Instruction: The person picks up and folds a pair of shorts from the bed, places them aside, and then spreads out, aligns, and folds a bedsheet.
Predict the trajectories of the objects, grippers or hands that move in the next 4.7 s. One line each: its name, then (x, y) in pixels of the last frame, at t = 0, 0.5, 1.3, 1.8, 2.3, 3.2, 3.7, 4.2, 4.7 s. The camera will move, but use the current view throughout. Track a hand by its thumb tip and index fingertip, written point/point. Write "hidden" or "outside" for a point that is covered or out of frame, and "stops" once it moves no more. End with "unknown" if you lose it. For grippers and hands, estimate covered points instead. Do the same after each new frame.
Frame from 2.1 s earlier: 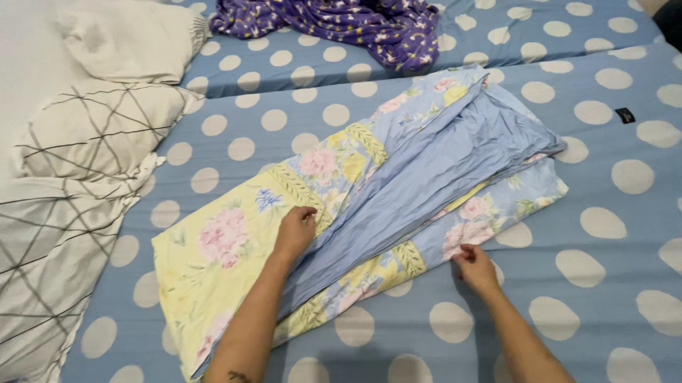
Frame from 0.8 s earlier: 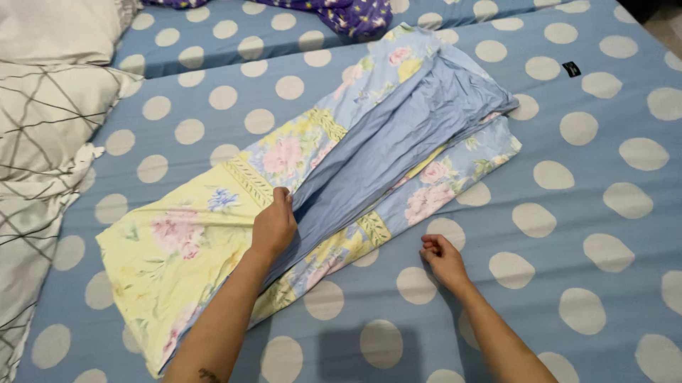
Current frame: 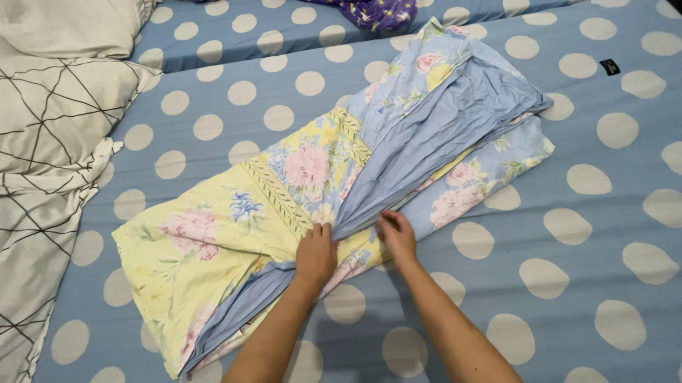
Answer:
blue and yellow floral bedsheet: (336, 191) (352, 187) (355, 194) (360, 187) (353, 192) (341, 192) (341, 194) (346, 207) (346, 207)
left hand: (338, 246)/(327, 227) (358, 266)/(362, 248) (359, 285)/(365, 267) (324, 279)/(336, 259) (251, 283)/(244, 272) (178, 333)/(190, 321) (223, 326)/(223, 324) (364, 284)/(365, 245) (364, 265)/(379, 244)
right hand: (381, 220)/(382, 214) (402, 178)/(405, 171) (409, 166)/(407, 164) (481, 195)/(491, 196) (389, 217)/(391, 208) (311, 270)/(307, 262) (382, 251)/(377, 233) (449, 247)/(456, 230) (458, 265)/(455, 256)

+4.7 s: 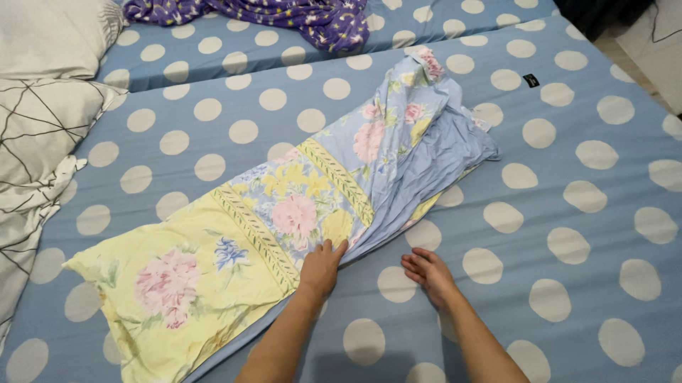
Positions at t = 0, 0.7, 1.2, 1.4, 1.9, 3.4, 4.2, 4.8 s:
blue and yellow floral bedsheet: (314, 211) (308, 243) (298, 251) (302, 253) (301, 255) (313, 271) (310, 272) (308, 269)
left hand: (330, 263)/(343, 242) (306, 316)/(317, 302) (287, 338)/(299, 319) (313, 334)/(305, 312) (386, 265)/(389, 253) (499, 283)/(530, 262) (504, 300)/(533, 286) (504, 302)/(531, 288)
right hand: (416, 256)/(414, 250) (424, 221)/(396, 218) (457, 179)/(457, 174) (475, 191)/(483, 172) (529, 278)/(544, 272) (545, 256)/(534, 256) (542, 259)/(535, 259) (528, 270)/(518, 276)

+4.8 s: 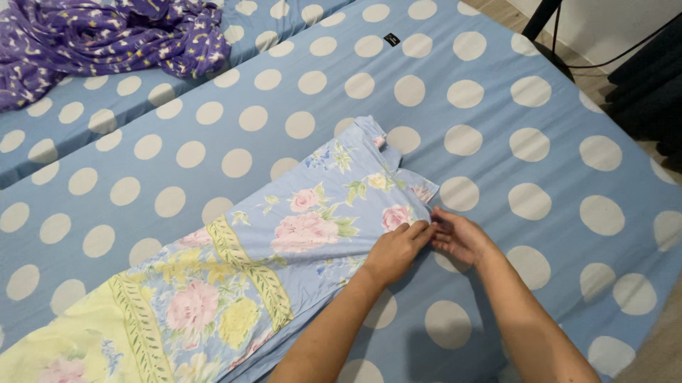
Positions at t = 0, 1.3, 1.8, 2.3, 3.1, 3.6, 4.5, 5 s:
blue and yellow floral bedsheet: (226, 293) (223, 288) (216, 280) (229, 284) (232, 280) (220, 285) stops
left hand: (415, 249)/(432, 227) (350, 287)/(339, 271) (302, 230)/(303, 211) (360, 274)/(363, 253) (357, 261)/(356, 243) (369, 214)/(375, 195) (307, 119)/(301, 107) (375, 167)/(380, 156)
right hand: (438, 209)/(434, 217) (434, 192)/(435, 189) (377, 77)/(382, 71) (428, 190)/(433, 187) (430, 188)/(438, 185) (408, 137)/(413, 136) (462, 152)/(458, 141) (400, 153)/(400, 138)

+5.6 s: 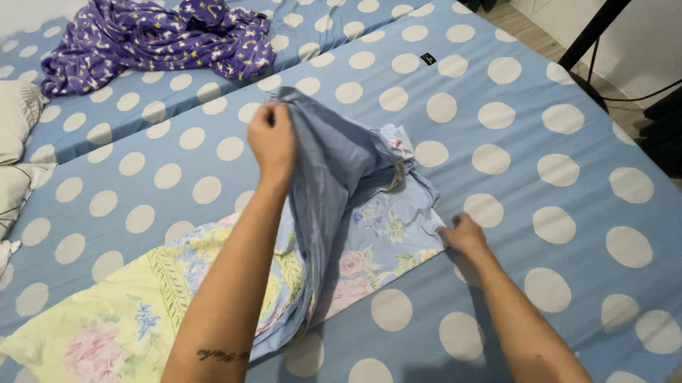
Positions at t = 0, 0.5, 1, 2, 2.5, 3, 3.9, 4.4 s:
blue and yellow floral bedsheet: (247, 277) (245, 272) (246, 273) (249, 276) (257, 267) (263, 254) (264, 254) (269, 263)
left hand: (281, 104)/(287, 109) (250, 93)/(260, 116) (434, 187)/(430, 179) (460, 224)/(463, 196) (381, 262)/(369, 237) (308, 286)/(307, 278) (293, 323)/(286, 297) (301, 345)/(289, 331)
right hand: (440, 229)/(457, 219) (436, 214)/(429, 220) (418, 210)/(419, 205) (473, 190)/(437, 198) (456, 214)/(454, 207) (422, 212)/(417, 181) (392, 262)/(376, 242) (386, 264)/(382, 256)

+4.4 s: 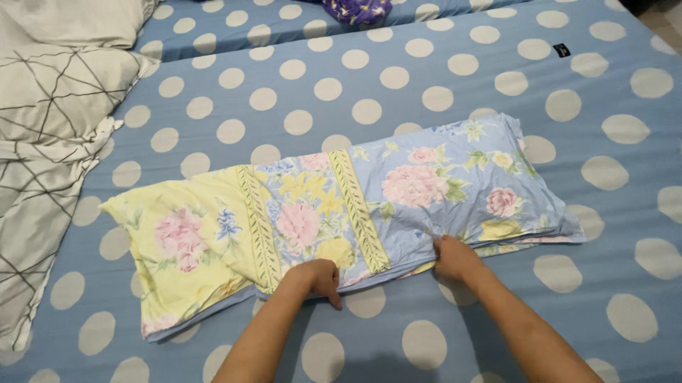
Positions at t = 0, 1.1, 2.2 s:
blue and yellow floral bedsheet: (325, 218) (318, 205) (327, 202)
left hand: (336, 304)/(326, 287) (334, 188)/(335, 186) (347, 185)/(330, 169)
right hand: (437, 261)/(435, 252) (358, 219)/(347, 215) (362, 224)/(354, 208)

